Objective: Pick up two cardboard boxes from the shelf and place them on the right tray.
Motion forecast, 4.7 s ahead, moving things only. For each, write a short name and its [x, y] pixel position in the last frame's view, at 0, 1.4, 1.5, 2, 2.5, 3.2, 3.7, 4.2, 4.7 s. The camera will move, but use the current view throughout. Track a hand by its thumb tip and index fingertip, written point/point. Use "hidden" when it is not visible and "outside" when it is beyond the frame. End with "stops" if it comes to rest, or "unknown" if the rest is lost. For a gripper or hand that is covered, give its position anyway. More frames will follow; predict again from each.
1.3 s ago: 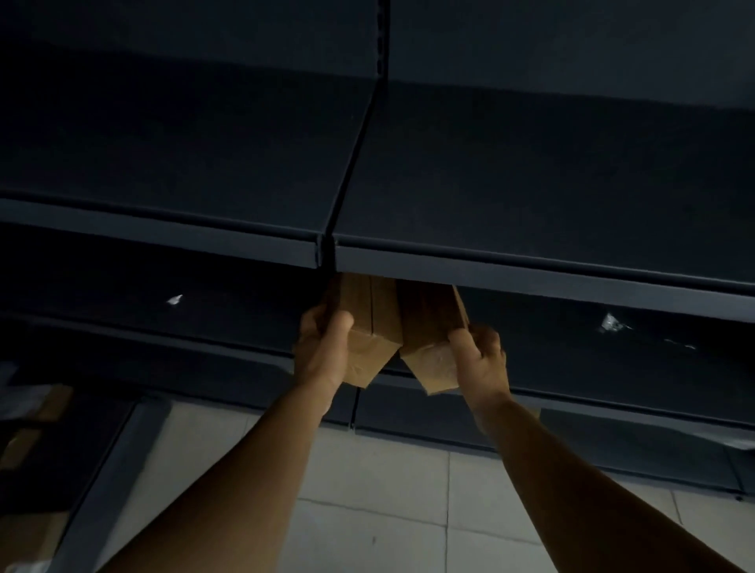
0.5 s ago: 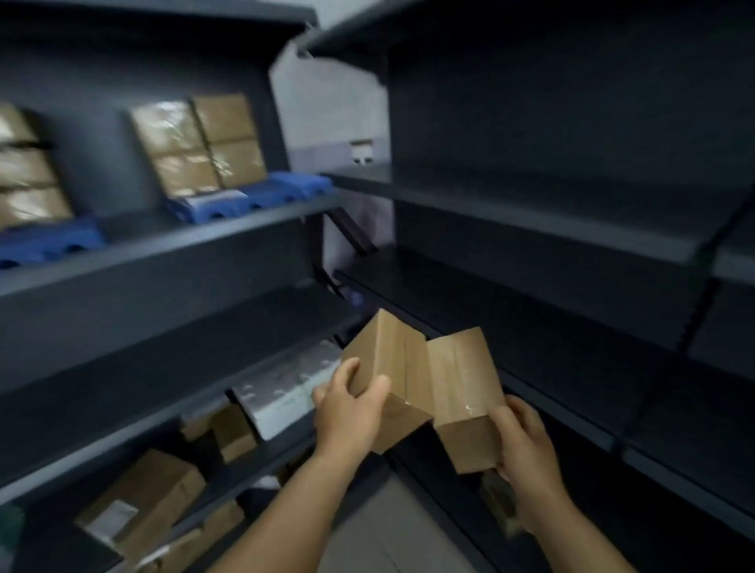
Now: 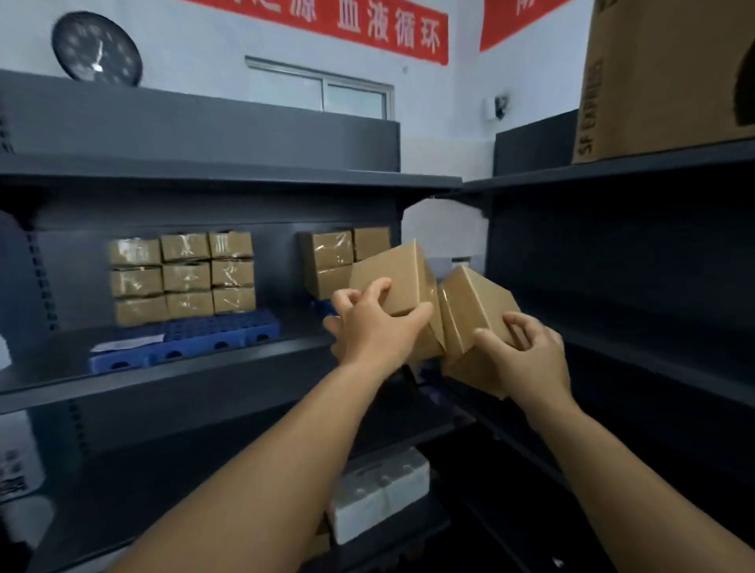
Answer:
brown cardboard box: [399, 295] [426, 217] [426, 221] [427, 243] [413, 242] [402, 241] stops
brown cardboard box: [478, 327] [407, 277] stops
left hand: [426, 300]/[390, 277] [443, 218]/[424, 206] [449, 219]/[425, 212] [417, 211]/[407, 202] [389, 232]/[379, 216] [340, 255]/[305, 243] [344, 253]/[310, 253] [338, 258]/[303, 253] [339, 271]/[302, 259]
right hand: [475, 328]/[498, 309] [451, 226]/[442, 228] [451, 222]/[440, 224] [440, 227]/[438, 226] [434, 231]/[431, 226] [411, 233]/[413, 233] [402, 259]/[410, 242] [404, 253]/[412, 241] [383, 252]/[395, 237]

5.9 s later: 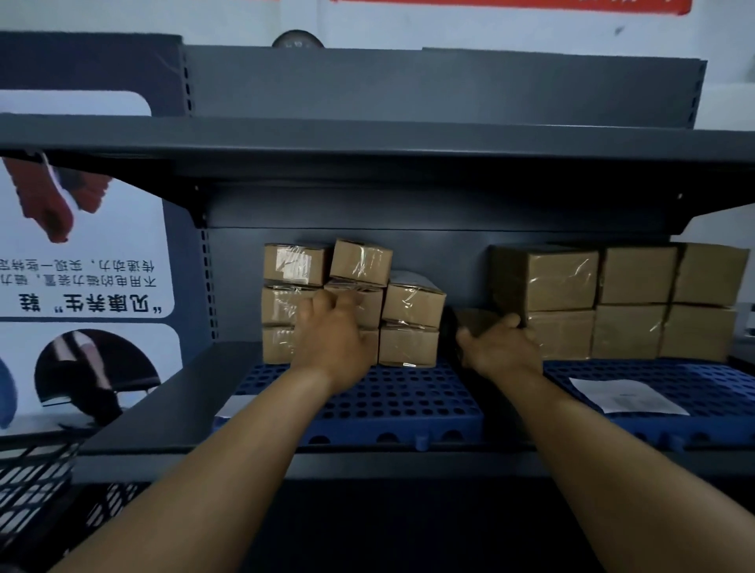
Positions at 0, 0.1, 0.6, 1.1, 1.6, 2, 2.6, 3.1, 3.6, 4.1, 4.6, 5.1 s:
small taped cardboard box: [477, 328] [479, 312] [416, 262] [416, 261] [422, 262] [412, 260] [407, 260] [413, 261] [416, 260] [421, 260] [404, 261] [402, 260]
left hand: [370, 328]/[359, 286] [362, 324]/[348, 281] [326, 302]/[259, 248] [310, 280]/[242, 247] [328, 285]/[275, 243] [331, 288]/[260, 233] [314, 284]/[262, 237] [311, 280]/[264, 245] [312, 284]/[264, 250] [314, 295]/[261, 259] [306, 290]/[273, 267] [305, 290]/[273, 264]
right hand: [465, 326]/[510, 325] [470, 305]/[512, 309] [405, 236]/[458, 232] [402, 264]/[436, 242] [399, 288]/[435, 246] [392, 289]/[436, 235] [391, 285]/[433, 231] [389, 281]/[435, 240] [390, 276]/[437, 243] [397, 269]/[443, 243] [393, 262]/[415, 252] [386, 268]/[412, 254]

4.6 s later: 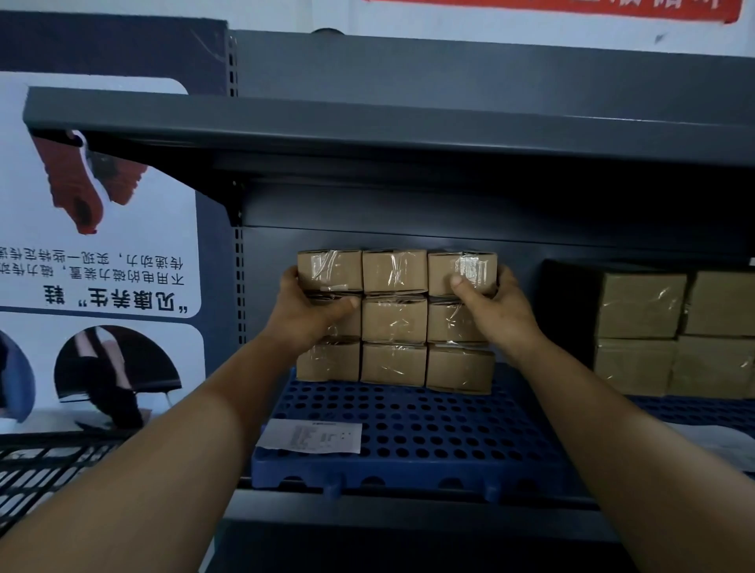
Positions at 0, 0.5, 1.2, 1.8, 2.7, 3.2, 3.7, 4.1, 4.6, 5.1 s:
small taped cardboard box: [461, 274] [459, 273] [471, 275] [478, 275] [475, 273] [468, 273] [468, 275] [475, 274] [472, 275] [460, 275]
left hand: [353, 302]/[316, 273] [352, 301]/[316, 270] [357, 306]/[314, 257] [358, 306]/[294, 259] [350, 267]/[311, 252] [359, 315]/[318, 266] [379, 310]/[316, 259] [374, 306]/[322, 264] [375, 302]/[322, 257] [365, 304]/[311, 264]
right hand: [453, 275]/[474, 264] [445, 281]/[470, 267] [451, 282]/[480, 265] [455, 285]/[491, 267] [498, 232]/[490, 263] [454, 293]/[467, 262] [444, 320]/[477, 267] [455, 298]/[483, 264] [453, 294]/[492, 257] [453, 293]/[511, 254]

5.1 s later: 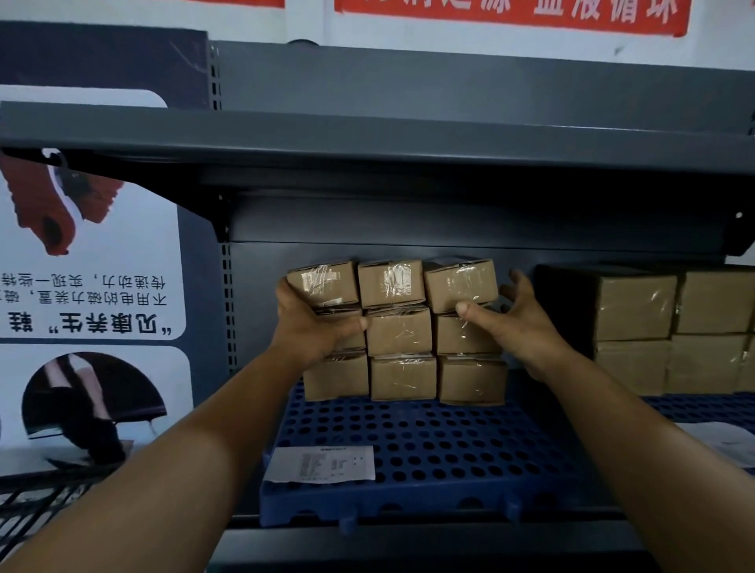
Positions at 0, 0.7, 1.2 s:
small taped cardboard box: [461, 285] [476, 284] [471, 285]
left hand: [366, 319]/[308, 280] [370, 319]/[320, 270] [365, 323]/[291, 266]
right hand: [456, 304]/[510, 262] [454, 304]/[488, 271] [460, 307]/[521, 266]

